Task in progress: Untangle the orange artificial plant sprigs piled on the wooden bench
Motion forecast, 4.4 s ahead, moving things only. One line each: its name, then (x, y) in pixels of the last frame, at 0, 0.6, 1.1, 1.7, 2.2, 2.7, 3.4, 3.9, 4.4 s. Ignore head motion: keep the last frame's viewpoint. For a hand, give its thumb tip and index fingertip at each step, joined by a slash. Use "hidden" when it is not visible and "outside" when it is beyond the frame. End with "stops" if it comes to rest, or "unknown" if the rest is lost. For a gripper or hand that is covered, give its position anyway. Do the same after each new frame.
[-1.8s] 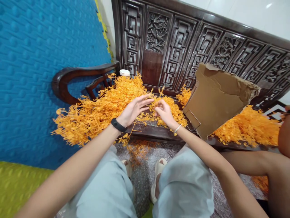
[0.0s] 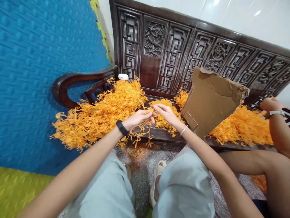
sparse orange plastic sprig: (143, 128) (147, 124) (150, 134) (157, 158) (154, 142) (137, 125) (141, 144) (138, 154) (131, 146)
left hand: (155, 114)/(157, 119) (156, 114)/(156, 121) (160, 116)/(157, 122) (172, 136)/(166, 144) (162, 112)/(156, 127) (146, 108)/(142, 123) (157, 123)/(153, 130) (165, 132)/(158, 141) (150, 126)/(143, 138)
right hand: (154, 108)/(151, 109) (159, 108)/(162, 109) (159, 108)/(162, 110) (171, 107)/(172, 106) (170, 99)/(169, 98) (152, 106)/(146, 108) (161, 107)/(162, 109) (178, 101)/(178, 101) (169, 107)/(169, 106)

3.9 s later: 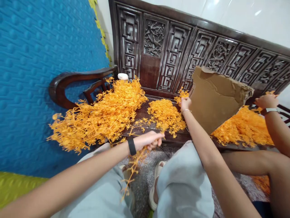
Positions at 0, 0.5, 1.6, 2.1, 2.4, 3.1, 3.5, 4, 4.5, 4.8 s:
sparse orange plastic sprig: (138, 156) (131, 148) (144, 138) (147, 139) (146, 158) (140, 138) (141, 140) (142, 141) (139, 142) (149, 151)
left hand: (166, 133)/(159, 143) (151, 127)/(144, 140) (153, 113)/(151, 124) (157, 117)/(156, 124) (166, 131)/(162, 142) (151, 115)/(149, 126) (155, 115)/(149, 127) (156, 117)/(151, 130) (155, 119)/(153, 128) (159, 121)/(158, 126)
right hand: (179, 101)/(179, 101) (170, 107)/(170, 106) (161, 104)/(162, 106) (162, 103)/(165, 106) (176, 103)/(175, 106) (169, 104)/(168, 105) (162, 103)/(159, 103) (162, 108)/(163, 106) (163, 108)/(165, 109) (160, 107)/(163, 107)

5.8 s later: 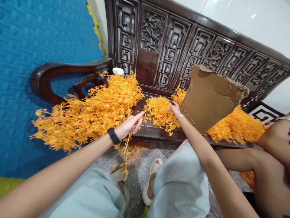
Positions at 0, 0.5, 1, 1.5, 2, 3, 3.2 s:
sparse orange plastic sprig: (128, 139) (129, 135) (130, 134) (136, 137) (148, 169) (133, 147) (133, 148)
left hand: (145, 113)/(137, 127) (147, 112)/(139, 124) (146, 111)/(138, 123) (151, 111)/(148, 121) (168, 141)/(162, 153) (151, 123)/(144, 137) (150, 126)/(144, 139)
right hand: (169, 104)/(171, 102) (161, 99)/(159, 98) (154, 105)/(156, 103) (157, 97)/(158, 100) (172, 104)/(171, 105) (154, 110)/(152, 111) (155, 111)/(157, 114)

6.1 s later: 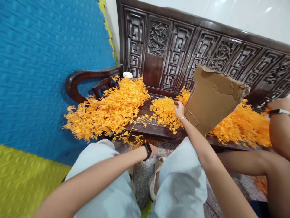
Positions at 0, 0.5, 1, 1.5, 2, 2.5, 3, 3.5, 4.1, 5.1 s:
leafy orange plastic sprig: hidden hidden hidden (121, 90) (134, 68) (130, 31) (143, 57) (148, 101) (146, 118) (141, 133)
left hand: (153, 156)/(153, 154) (140, 154)/(143, 150) (136, 148)/(138, 143) (123, 113)/(125, 104) (135, 104)/(134, 94) (137, 105)/(136, 98) (132, 99)/(134, 100) (141, 87)/(151, 93) (152, 108)/(151, 109) (151, 113)/(146, 116)
right hand: (176, 107)/(174, 102) (150, 99)/(146, 99) (118, 103)/(116, 101) (122, 92)/(123, 92) (129, 63)/(129, 63) outside (140, 52)/(141, 56) (148, 97)/(148, 96) (156, 97)/(153, 99) (148, 111)/(149, 112)

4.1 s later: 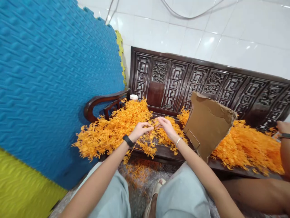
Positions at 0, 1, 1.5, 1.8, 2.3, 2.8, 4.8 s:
leafy orange plastic sprig: (149, 138) (143, 153) (144, 153) (148, 150) (148, 166) (145, 159) (141, 208)
left hand: (154, 129)/(153, 130) (153, 134)/(149, 137) (155, 135)/(154, 139) (160, 133)/(158, 140) (166, 148)/(164, 155) (162, 149)/(161, 154) (149, 196)/(142, 208)
right hand: (157, 120)/(155, 120) (150, 132)/(151, 133) (155, 130)/(158, 131) (160, 129)/(162, 130) (183, 126)/(183, 127) (171, 127)/(171, 124) unknown

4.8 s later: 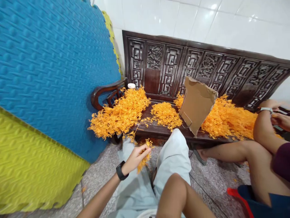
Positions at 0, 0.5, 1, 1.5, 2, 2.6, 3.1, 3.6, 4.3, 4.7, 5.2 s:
leafy orange plastic sprig: (145, 156) (134, 162) (135, 154) (140, 143) (141, 146) (147, 141) (149, 136) (149, 141) stops
left hand: (150, 150)/(146, 157) (139, 154)/(138, 159) (138, 149)/(140, 151) (143, 140)/(143, 142) (142, 135)/(141, 136) (148, 131)/(149, 133) (151, 134)/(151, 136) (150, 135)/(150, 135) (145, 134)/(145, 135) (147, 133)/(147, 134) (148, 131)/(148, 133)

